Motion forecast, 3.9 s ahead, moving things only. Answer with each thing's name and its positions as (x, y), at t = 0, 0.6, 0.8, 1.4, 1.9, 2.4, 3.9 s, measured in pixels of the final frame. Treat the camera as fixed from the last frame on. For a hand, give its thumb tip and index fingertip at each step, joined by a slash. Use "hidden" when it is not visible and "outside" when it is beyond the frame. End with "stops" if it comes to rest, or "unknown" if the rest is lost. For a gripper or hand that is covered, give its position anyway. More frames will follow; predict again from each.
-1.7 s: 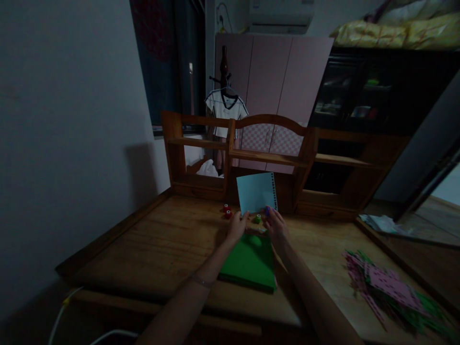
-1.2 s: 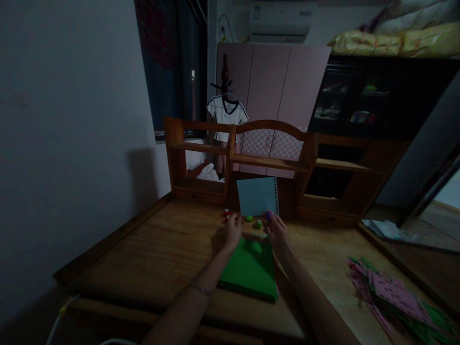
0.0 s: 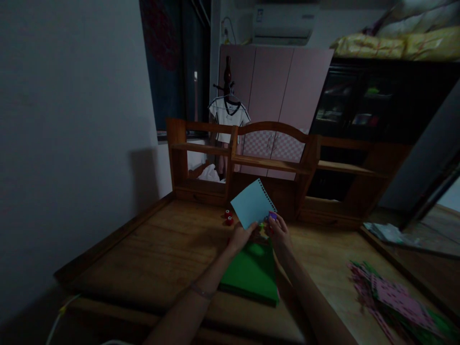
light blue paper sheet with punched edge: (253, 203) (249, 201) (249, 201) (257, 203) (259, 205) (261, 206) (262, 209)
small purple craft punch: (272, 217) (267, 219) (265, 220) (262, 221) stops
right hand: (272, 220)/(272, 214) (266, 223)/(268, 215) (265, 225)/(265, 218) (262, 225)/(262, 222) (262, 225)/(262, 226) stops

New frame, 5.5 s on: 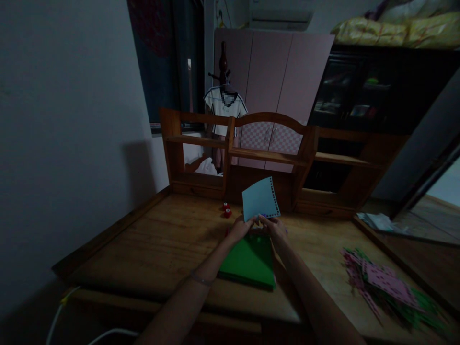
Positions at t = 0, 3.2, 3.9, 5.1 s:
light blue paper sheet with punched edge: (260, 199) (240, 192) (238, 191) (231, 190)
small purple craft punch: (257, 218) (254, 225) (253, 230) (252, 220)
right hand: (261, 216)/(263, 222) (250, 226)/(249, 224) (248, 233)/(247, 228) (251, 223)/(249, 217)

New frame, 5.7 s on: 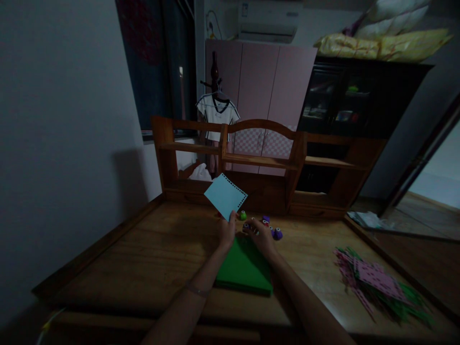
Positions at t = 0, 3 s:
small purple craft punch: (247, 227) (238, 230)
bunch of pink and green punched paper scraps: (379, 280) (404, 257)
right hand: (248, 229)/(247, 224) (435, 271)/(426, 261)

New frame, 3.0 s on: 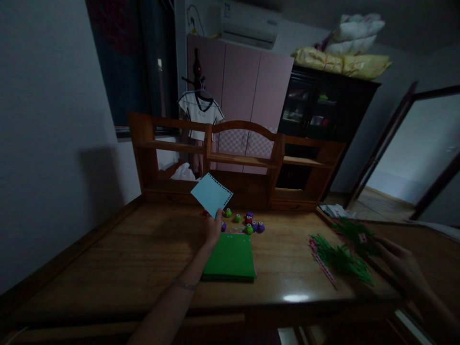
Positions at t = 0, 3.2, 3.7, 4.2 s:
bunch of pink and green punched paper scraps: (356, 236) hidden (328, 251) (333, 252)

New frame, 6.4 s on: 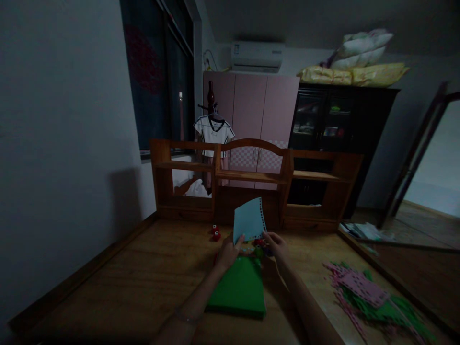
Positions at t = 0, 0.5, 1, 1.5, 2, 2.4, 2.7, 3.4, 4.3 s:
left hand: (242, 235)/(244, 233) (241, 234)/(240, 241) (236, 231)/(236, 236) (235, 231)/(235, 237) (235, 231)/(236, 236) stops

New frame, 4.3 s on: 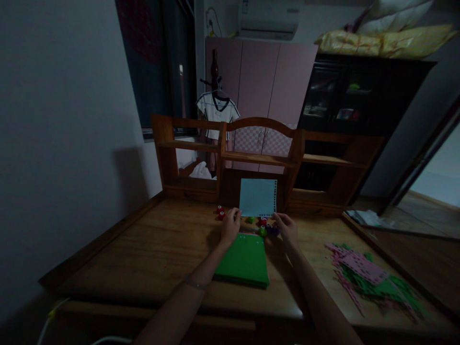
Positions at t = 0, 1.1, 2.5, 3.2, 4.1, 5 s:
left hand: (241, 212)/(242, 214) (245, 212)/(245, 214) (247, 216)/(245, 224) stops

